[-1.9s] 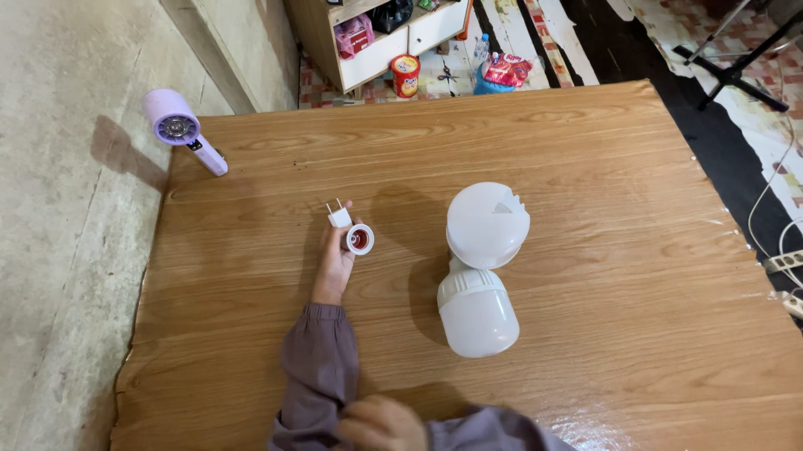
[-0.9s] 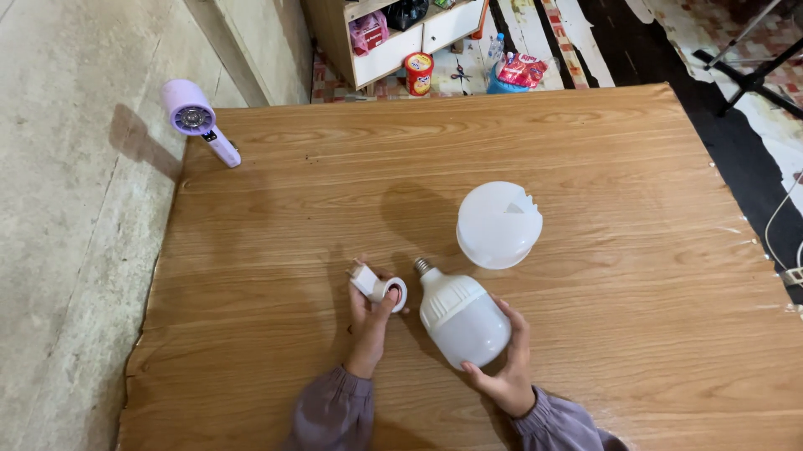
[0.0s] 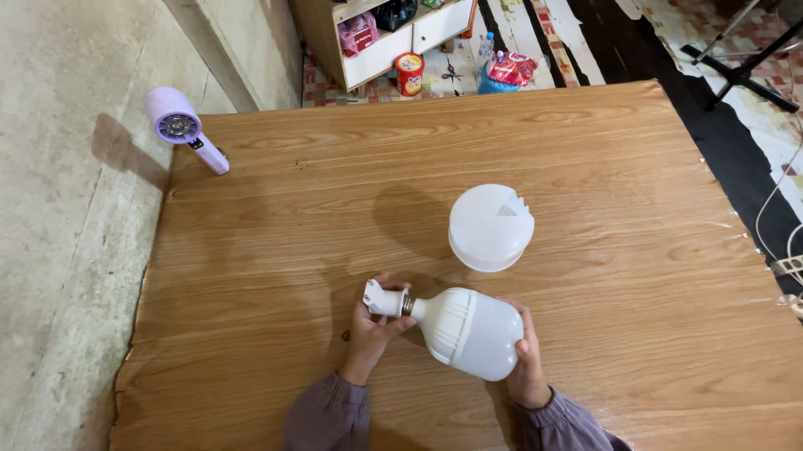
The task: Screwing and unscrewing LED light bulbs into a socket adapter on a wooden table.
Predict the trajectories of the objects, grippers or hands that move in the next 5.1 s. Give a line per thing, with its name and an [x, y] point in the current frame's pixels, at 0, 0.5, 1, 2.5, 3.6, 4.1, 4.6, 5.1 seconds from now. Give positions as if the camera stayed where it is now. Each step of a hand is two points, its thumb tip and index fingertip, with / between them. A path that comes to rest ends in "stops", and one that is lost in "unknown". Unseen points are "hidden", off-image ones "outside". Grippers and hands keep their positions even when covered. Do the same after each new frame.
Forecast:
intact white LED bulb: [470, 332] [468, 333] [466, 332] [465, 332] [437, 337] [440, 329] [435, 338] [443, 334]
white plug-in socket adapter: [385, 301] [386, 302] [387, 302] [386, 305] [362, 292] stops
left hand: [412, 319]/[390, 276] [412, 317]/[390, 276] [411, 318]/[391, 278] [403, 321]/[386, 281] [371, 306]/[386, 286] [371, 304]/[381, 279] [365, 299]/[385, 283] [371, 305]/[387, 283]
right hand: [523, 340]/[500, 300] [522, 333]/[493, 305] [520, 323]/[490, 306] [526, 321]/[486, 309] [459, 395]/[473, 303] [460, 380]/[480, 302] [457, 376]/[477, 334] [466, 389]/[489, 304]

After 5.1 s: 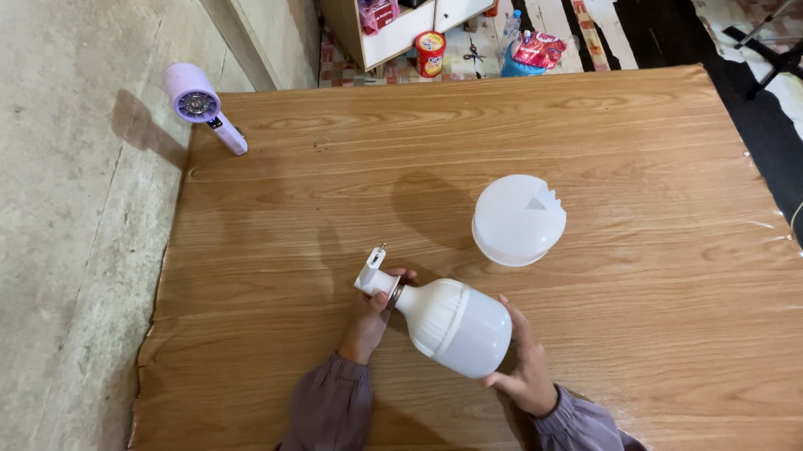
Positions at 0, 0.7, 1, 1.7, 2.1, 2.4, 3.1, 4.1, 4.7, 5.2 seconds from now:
left hand: [385, 294]/[402, 272] [378, 286]/[393, 267] [377, 290]/[394, 269] [372, 287]/[395, 270] [369, 283]/[392, 268] [372, 287]/[392, 267] [384, 292]/[402, 273] stops
right hand: [480, 384]/[506, 298] [476, 369]/[499, 312] [477, 380]/[506, 306] [470, 377]/[499, 315] [479, 371]/[499, 321] [482, 367]/[504, 311] [477, 382]/[495, 324] [524, 347]/[509, 348] [491, 363]/[478, 351] [504, 338]/[509, 308]

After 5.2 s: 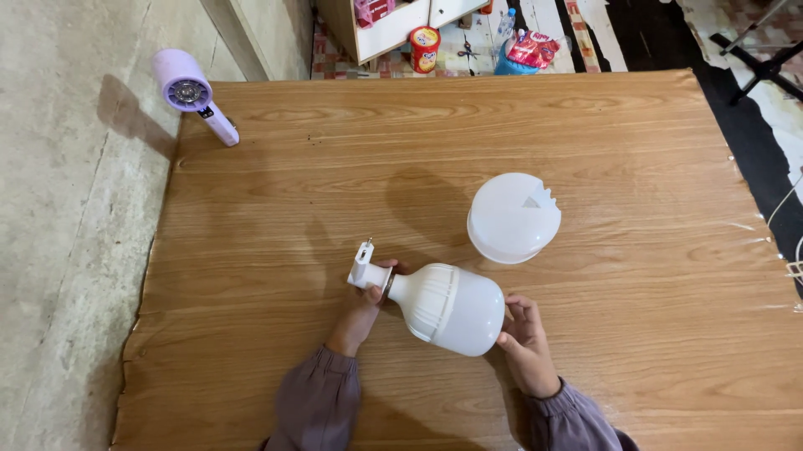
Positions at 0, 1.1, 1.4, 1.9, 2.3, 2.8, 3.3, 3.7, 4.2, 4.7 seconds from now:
intact white LED bulb: [453, 307] [446, 304] [444, 310] [449, 314] [445, 314] [446, 336] [447, 328] [449, 321] [456, 319] [452, 312]
left hand: [378, 288]/[393, 263] [376, 291]/[391, 262] [374, 292]/[391, 263] [380, 297]/[398, 266] [375, 291]/[394, 264] [379, 301]/[402, 276] [378, 301]/[401, 273] [380, 300]/[399, 268] [387, 307]/[404, 273] [388, 294]/[401, 265]
right hand: [497, 332]/[501, 303] [484, 340]/[479, 309] [482, 345]/[483, 317] [496, 341]/[496, 303] [487, 353]/[481, 307] [464, 392]/[470, 334] [479, 380]/[493, 304] [472, 377]/[501, 299] [489, 369]/[497, 298] [493, 346]/[504, 293]

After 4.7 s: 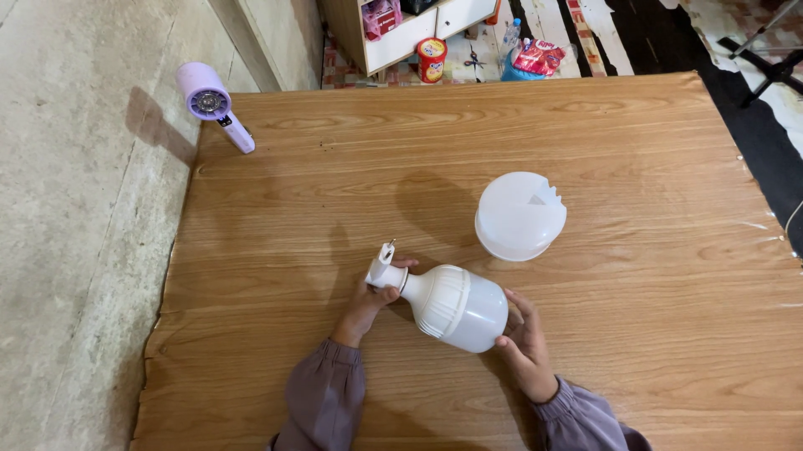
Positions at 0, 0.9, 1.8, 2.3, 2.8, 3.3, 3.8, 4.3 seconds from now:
right hand: [498, 338]/[509, 289] [481, 357]/[494, 295] [471, 361]/[504, 290] [473, 362]/[506, 291] [477, 366]/[505, 293] [474, 358]/[504, 290] [470, 369]/[501, 289] [463, 363]/[501, 315]

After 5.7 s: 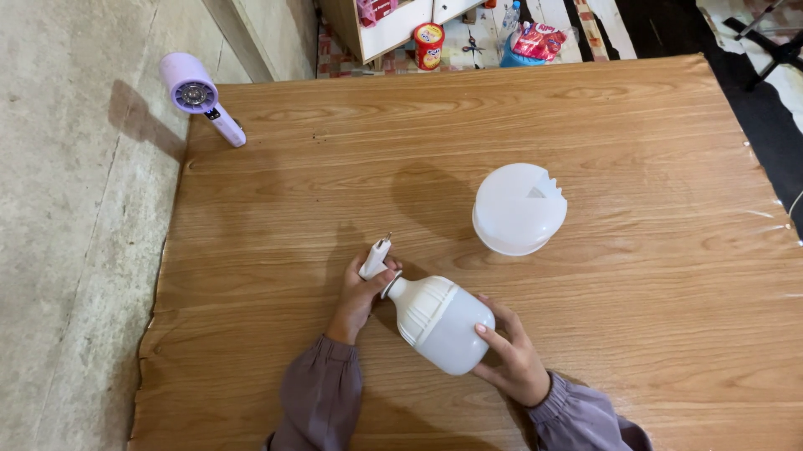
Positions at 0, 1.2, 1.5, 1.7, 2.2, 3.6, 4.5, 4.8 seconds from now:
intact white LED bulb: [444, 323] [486, 333] [488, 330] [488, 327] [487, 327] [472, 317] [428, 260] [408, 220]
white plug-in socket adapter: [379, 268] [429, 286] [430, 288] [430, 287] [429, 285] [423, 273] hidden hidden
left hand: [392, 272]/[389, 249] [438, 321]/[446, 285] [437, 323]/[446, 287] [436, 322]/[445, 285] [432, 315]/[441, 284] [428, 311]/[439, 279] [436, 286]/[429, 250] [415, 259]/[401, 224]
right hand: [463, 366]/[474, 326] [516, 396]/[554, 336] [530, 382]/[552, 329] [526, 369]/[559, 332] [515, 374]/[563, 331] [522, 346]/[530, 311] [463, 366]/[459, 347] [460, 362]/[455, 347]

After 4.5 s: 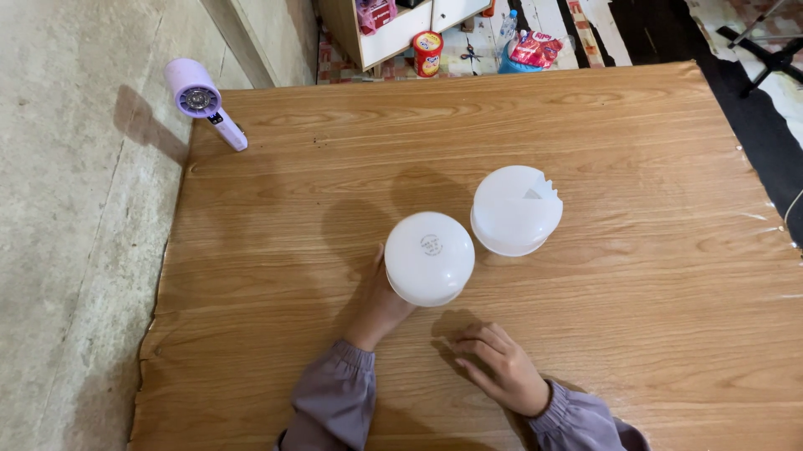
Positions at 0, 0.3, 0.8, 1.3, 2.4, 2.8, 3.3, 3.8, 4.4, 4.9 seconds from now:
intact white LED bulb: [429, 259] [409, 221] [407, 203] [402, 205] [414, 191] stops
broken white LED bulb: [516, 210] [516, 210] [516, 210] [516, 210] [516, 210] [519, 210] [522, 211] [535, 245] [553, 275] [565, 282]
left hand: [437, 286]/[431, 251] [417, 259]/[403, 226] [425, 250]/[404, 218] [422, 255]/[388, 203] [527, 261]/[463, 204] [533, 254]/[497, 204] [532, 251]/[492, 199] [510, 238]/[510, 200] [515, 216]/[547, 203] [559, 262]/[552, 231]
right hand: [464, 365]/[459, 347] [461, 361]/[456, 346] [475, 344]/[469, 335] [515, 336]/[538, 321] [603, 233]/[567, 186] [577, 237]/[529, 210] [562, 240]/[530, 214] [548, 242]/[526, 224] [566, 291]/[549, 274] [584, 343]/[571, 327]

